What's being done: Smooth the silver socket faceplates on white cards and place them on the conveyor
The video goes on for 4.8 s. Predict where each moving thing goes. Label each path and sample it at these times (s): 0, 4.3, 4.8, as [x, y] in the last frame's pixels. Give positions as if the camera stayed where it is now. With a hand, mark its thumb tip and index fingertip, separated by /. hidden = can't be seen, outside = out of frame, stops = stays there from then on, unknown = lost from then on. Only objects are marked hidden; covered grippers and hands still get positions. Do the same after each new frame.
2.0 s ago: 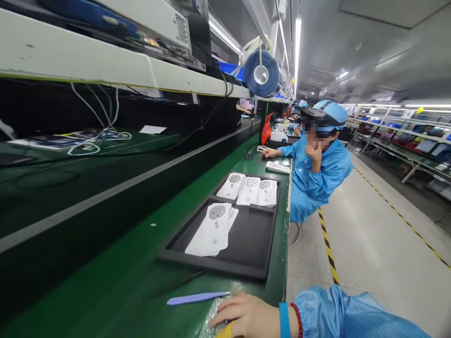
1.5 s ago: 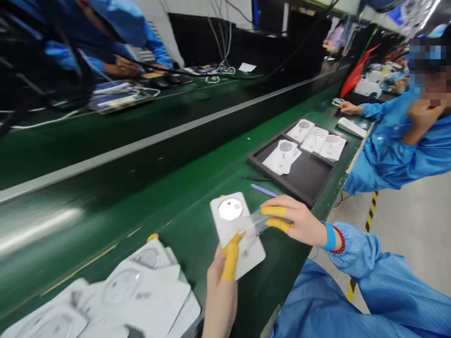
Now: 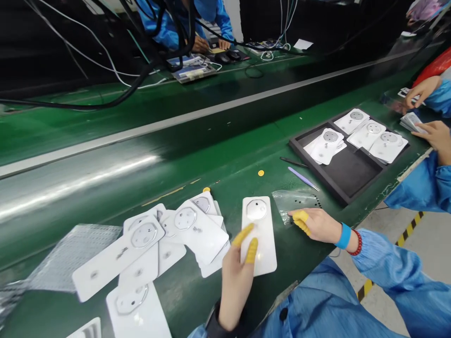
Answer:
white card with silver faceplate: [259, 235] [269, 276] [268, 276]
right hand: [296, 223]/[291, 222] [280, 254]/[267, 248] [282, 256]/[266, 245]

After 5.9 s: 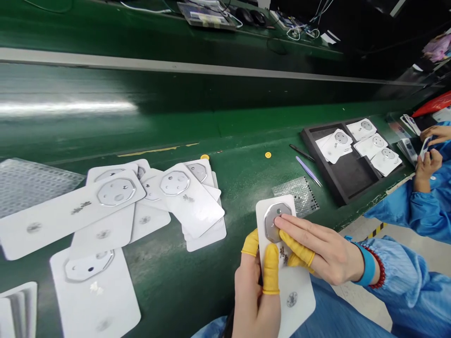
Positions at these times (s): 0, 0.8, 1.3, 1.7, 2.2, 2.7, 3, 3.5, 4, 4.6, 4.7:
white card with silver faceplate: [284, 262] [283, 264] [279, 265] [280, 267] [281, 264] [256, 249] [268, 235] [292, 223] [292, 223] [239, 256] [250, 259]
clear sheet with black sticker dots: [296, 196] [296, 196] [296, 196] [296, 196] [296, 196] [297, 199] [297, 195] [274, 194] [271, 201] [275, 201] [275, 201]
left hand: [272, 253]/[260, 231] [274, 252]/[264, 227] [273, 253]/[265, 228] [270, 257]/[258, 235] [265, 249]/[243, 231] [237, 237]/[202, 217] [256, 216]/[254, 210] [284, 209]/[284, 206] [271, 214]/[269, 217] [233, 233]/[188, 210] [242, 238]/[195, 214]
right hand: [307, 257]/[280, 240] [308, 261]/[285, 245] [306, 262]/[286, 248] [296, 260]/[277, 246] [276, 271]/[262, 241] [296, 210]/[294, 196] [304, 196]/[301, 190] [292, 209]/[285, 203] [289, 217]/[276, 218] [299, 204]/[292, 202] [300, 204]/[294, 202]

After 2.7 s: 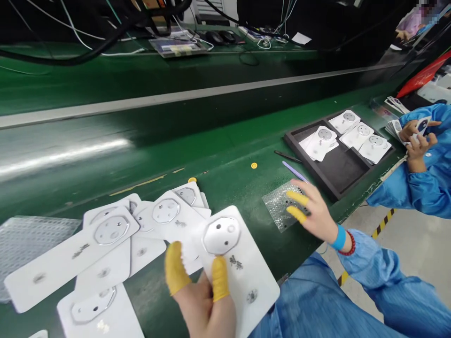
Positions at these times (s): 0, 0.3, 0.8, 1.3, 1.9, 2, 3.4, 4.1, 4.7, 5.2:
white card with silver faceplate: [236, 266] [250, 249] [267, 235] [267, 235] [203, 281] [209, 283] [242, 297] [251, 298] [259, 298] [249, 303]
clear sheet with black sticker dots: [285, 205] [288, 200] [259, 205] [259, 212] [266, 210] stops
left hand: [225, 255]/[193, 240] [246, 229]/[247, 222] [272, 217]/[274, 213] [261, 225]/[261, 227] [219, 252]/[177, 237] [228, 256]/[183, 239] [275, 274]/[261, 241] [276, 278]/[266, 255] [277, 284]/[275, 274] unknown
right hand: [287, 215]/[282, 202] [295, 199]/[292, 193] [279, 216]/[272, 212] [277, 225]/[267, 228] [287, 210]/[280, 209] [284, 211]/[278, 210] [275, 259]/[261, 257] [281, 277]/[267, 261] [281, 275]/[268, 264] [279, 280]/[261, 267]

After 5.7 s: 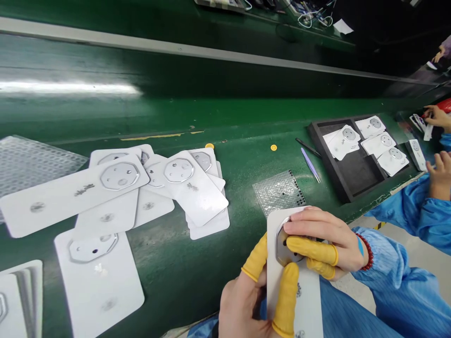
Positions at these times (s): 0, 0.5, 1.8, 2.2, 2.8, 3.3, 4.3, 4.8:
white card with silver faceplate: [294, 284] [286, 272] [341, 144] [345, 145] stops
clear sheet with black sticker dots: [279, 193] [279, 193] [279, 193] [274, 198] [270, 184] [263, 185] hidden hidden
white card with silver faceplate: [193, 187] [193, 187] [193, 187] [183, 182] [262, 202] [262, 202] hidden hidden
left hand: [311, 286]/[286, 248] [292, 259]/[277, 235] [205, 203]/[165, 192] [198, 193]/[148, 173] [265, 204]/[266, 201] [259, 196]/[260, 195] unknown
right hand: [314, 270]/[290, 250] [297, 264]/[274, 241] [345, 136]/[353, 128] [277, 212]/[274, 200] [284, 194]/[276, 190] [280, 207]/[268, 207] unknown

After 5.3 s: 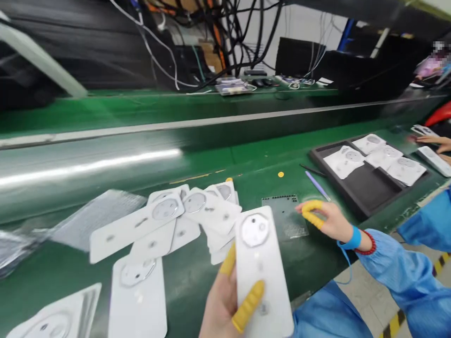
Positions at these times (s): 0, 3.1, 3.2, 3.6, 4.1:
clear sheet with black sticker dots: [284, 216] [284, 216] [284, 216] [282, 219] [277, 226]
white card with silver faceplate: [262, 272] [293, 301] [292, 298] [240, 277] [288, 252]
left hand: [262, 270]/[232, 236] [274, 287]/[266, 265] [274, 287]/[266, 265] [231, 256]/[195, 244] [286, 232]/[289, 228]
right hand: [305, 216]/[302, 216] [299, 303]/[282, 276] [298, 304]/[280, 275] [287, 233]/[281, 214] [303, 245]/[290, 228]

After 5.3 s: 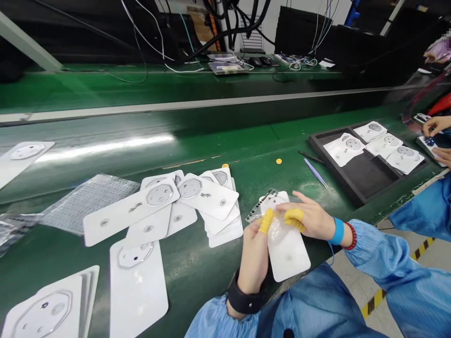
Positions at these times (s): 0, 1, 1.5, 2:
clear sheet with black sticker dots: [267, 211] [276, 200] stops
white card with silver faceplate: [284, 237] [287, 277] [296, 295] [298, 297]
left hand: [279, 216]/[280, 216] [295, 269]/[274, 239] [300, 285]/[283, 252] [310, 299]/[285, 256]
right hand: [290, 219]/[282, 218] [293, 246]/[270, 245] [292, 255]/[284, 257] [308, 270]/[282, 263]

